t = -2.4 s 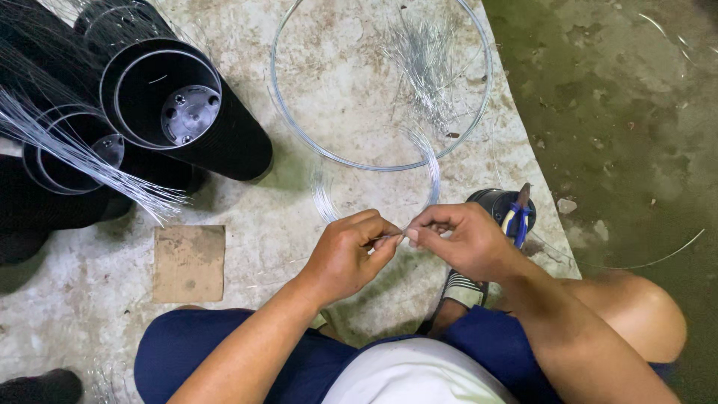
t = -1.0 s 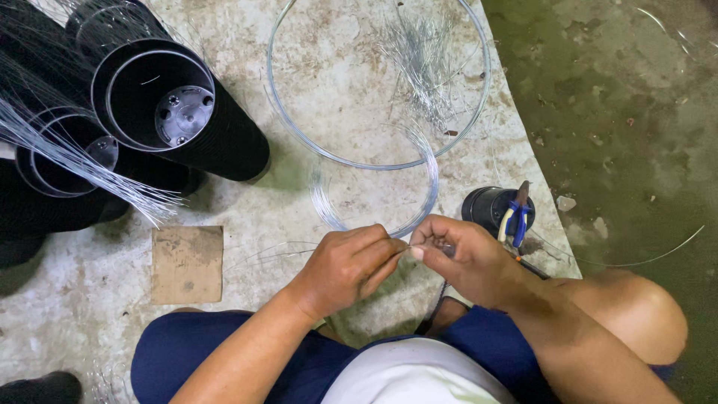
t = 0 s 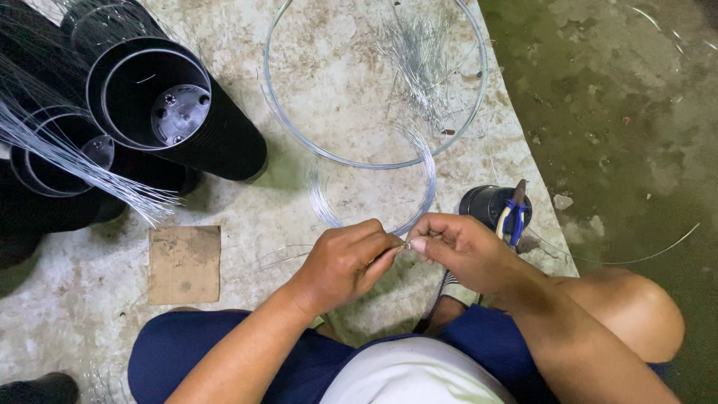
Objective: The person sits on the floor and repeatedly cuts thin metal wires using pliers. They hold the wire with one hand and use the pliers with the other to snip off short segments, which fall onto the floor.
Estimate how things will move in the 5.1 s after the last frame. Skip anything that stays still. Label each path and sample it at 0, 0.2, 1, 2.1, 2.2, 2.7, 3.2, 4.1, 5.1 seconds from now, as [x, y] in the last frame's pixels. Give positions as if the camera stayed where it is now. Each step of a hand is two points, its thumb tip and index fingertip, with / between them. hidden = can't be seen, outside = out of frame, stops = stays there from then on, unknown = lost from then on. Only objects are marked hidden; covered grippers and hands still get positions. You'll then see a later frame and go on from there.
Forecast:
pliers with blue and cream handles: [515, 210] [515, 210] [515, 210] [516, 203] [515, 203] [451, 183] [401, 225] stops
long thin wire strands: [325, 247] [325, 247] [345, 171] [462, 133] [453, 128] [452, 127] [438, 140] [428, 138] [421, 125]
left hand: [396, 255]/[396, 246] [398, 259]/[398, 250] [394, 226]/[389, 211] [374, 217]/[376, 210] [372, 215]/[374, 207] [362, 209]/[363, 201] [360, 213]/[357, 204] [356, 210]/[357, 204] [362, 202]/[368, 211]
right hand: [414, 247]/[409, 251] [412, 249]/[410, 258] [423, 207]/[417, 210] [489, 215]/[527, 200] [495, 220]/[529, 205] [451, 200]/[460, 202] [394, 246]/[393, 235] [397, 246]/[400, 240] [394, 248]/[388, 236]

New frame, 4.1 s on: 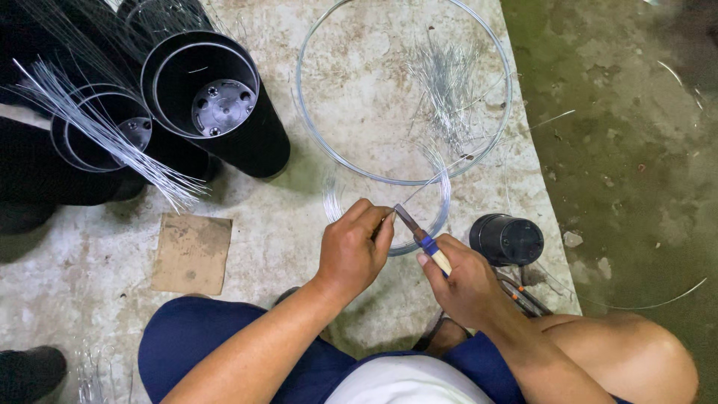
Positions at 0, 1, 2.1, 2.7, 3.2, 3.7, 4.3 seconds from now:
pliers with blue and cream handles: [424, 239] [424, 240] [431, 239] [428, 242] [430, 243] [431, 243] [437, 248]
long thin wire strands: [471, 158] [463, 145] [478, 148] [470, 154] stops
left hand: [391, 220]/[392, 213] [394, 212]/[398, 222] [394, 217]/[398, 220] [396, 218]/[400, 220] [397, 220]/[401, 223] [403, 226]/[405, 224] [396, 222]/[412, 240]

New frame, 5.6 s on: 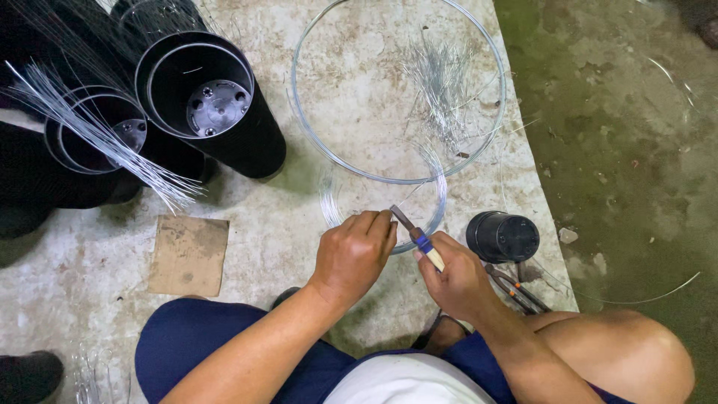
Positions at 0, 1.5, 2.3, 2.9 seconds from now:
pliers with blue and cream handles: [420, 239] [427, 251] [428, 253] [458, 233]
long thin wire strands: [466, 157] [498, 166] [508, 169] [496, 151]
right hand: [418, 254]/[420, 250] [422, 267]/[419, 255] [428, 273]/[414, 270] [436, 253]/[434, 249]

